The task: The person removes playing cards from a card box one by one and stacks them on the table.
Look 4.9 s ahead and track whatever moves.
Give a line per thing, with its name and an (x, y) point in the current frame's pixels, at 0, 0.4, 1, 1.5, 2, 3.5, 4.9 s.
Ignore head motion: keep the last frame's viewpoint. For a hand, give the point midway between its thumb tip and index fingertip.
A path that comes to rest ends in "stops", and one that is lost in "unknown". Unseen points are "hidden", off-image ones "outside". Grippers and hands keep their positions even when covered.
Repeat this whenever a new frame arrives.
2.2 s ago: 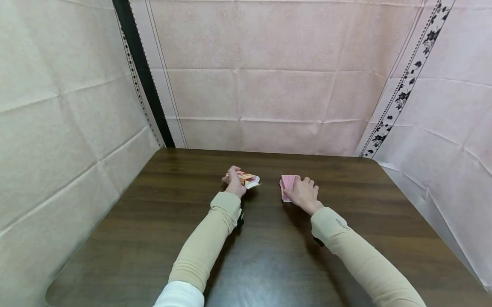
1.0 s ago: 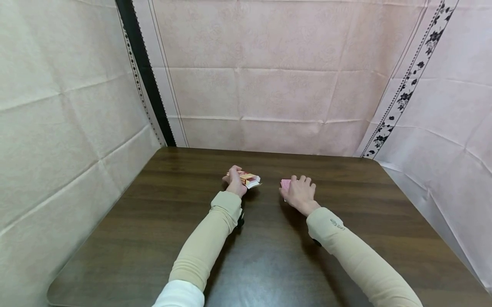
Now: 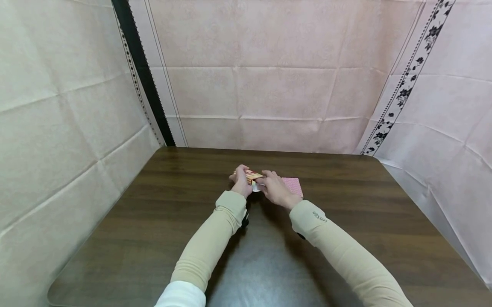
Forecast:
pink-backed playing card: hidden (255, 182) (258, 182) (257, 184) (276, 174) (296, 185) (296, 185)
left hand: (241, 170) (235, 171) (239, 172) (234, 174) (230, 174) (237, 173) (234, 175)
right hand: (255, 186) (257, 185) (258, 184) (257, 188) (277, 179) (263, 179) (256, 187)

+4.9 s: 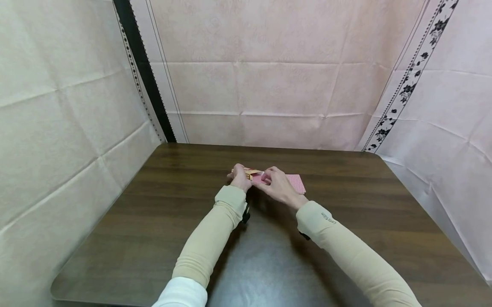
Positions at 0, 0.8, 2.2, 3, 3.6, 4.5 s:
pink-backed playing card: (258, 180) (280, 173) (288, 181) (296, 181) stops
right hand: (256, 184) (282, 179) (289, 184) (256, 181) (258, 181) (266, 189)

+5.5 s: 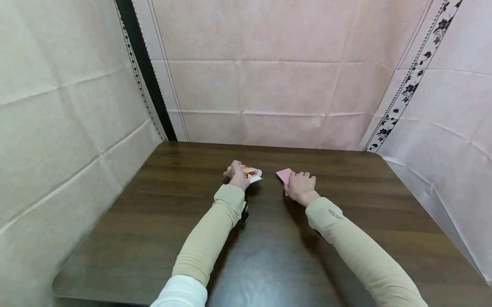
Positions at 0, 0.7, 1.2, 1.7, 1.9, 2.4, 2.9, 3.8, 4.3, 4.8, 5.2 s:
pink-backed playing card: (284, 176) (281, 174) (281, 168) (287, 180) (286, 181) (291, 181) (296, 181) (296, 181) (296, 181) hidden hidden
pink-backed playing card: hidden hidden hidden hidden hidden hidden hidden (256, 177) (259, 182) (287, 175) (288, 178)
left hand: (231, 170) (230, 167) (228, 168) (231, 169) (231, 169) (232, 170) (241, 167) (237, 169) (239, 167) (229, 168) (229, 167)
right hand: (287, 181) (281, 171) (283, 165) (289, 173) (289, 174) (264, 172) (255, 180) (258, 180) (259, 187) (288, 178) (289, 182)

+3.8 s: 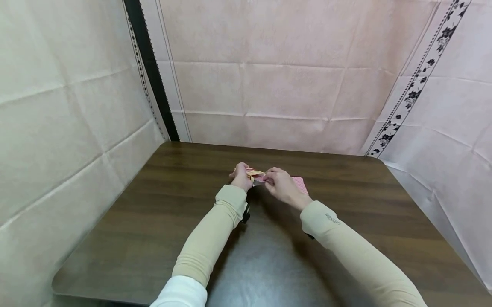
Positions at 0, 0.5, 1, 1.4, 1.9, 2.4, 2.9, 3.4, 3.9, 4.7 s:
pink-backed playing card: (259, 179) (261, 184) (290, 178) (290, 181) (289, 182) (298, 184) (298, 184) (298, 184) hidden hidden
pink-backed playing card: hidden hidden hidden hidden hidden hidden (259, 179) (262, 181) (271, 177) (290, 180)
right hand: (261, 182) (261, 189) (290, 181) (291, 185) (289, 182) (258, 181) (258, 181) (259, 185) (272, 182) (290, 186)

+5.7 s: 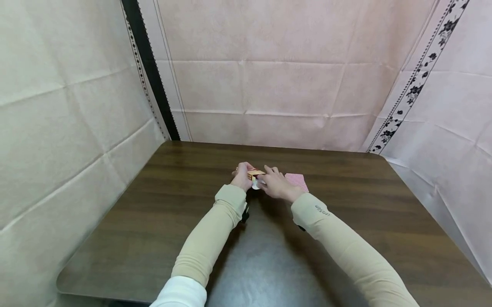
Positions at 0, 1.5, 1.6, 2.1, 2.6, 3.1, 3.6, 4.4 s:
pink-backed playing card: hidden (285, 171) (291, 173) (291, 178) (289, 179) (299, 182) stops
left hand: (244, 169) (233, 167) (233, 168) (237, 166) (235, 168) (246, 166) stops
right hand: (255, 182) (285, 177) (291, 176) (292, 181) (288, 178) (260, 179) (263, 180) (264, 184)

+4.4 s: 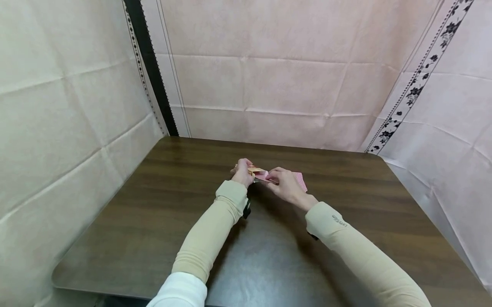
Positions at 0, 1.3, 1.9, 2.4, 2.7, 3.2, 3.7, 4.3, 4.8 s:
pink-backed playing card: (263, 178) (291, 179) (289, 178) (288, 177) (298, 180) (298, 180) (298, 180) hidden hidden
pink-backed playing card: hidden hidden hidden hidden hidden (261, 177) (260, 179) (279, 170) (292, 177)
right hand: (263, 182) (290, 175) (291, 176) (288, 176) (264, 176) (260, 179) (258, 181) (281, 176) (292, 180)

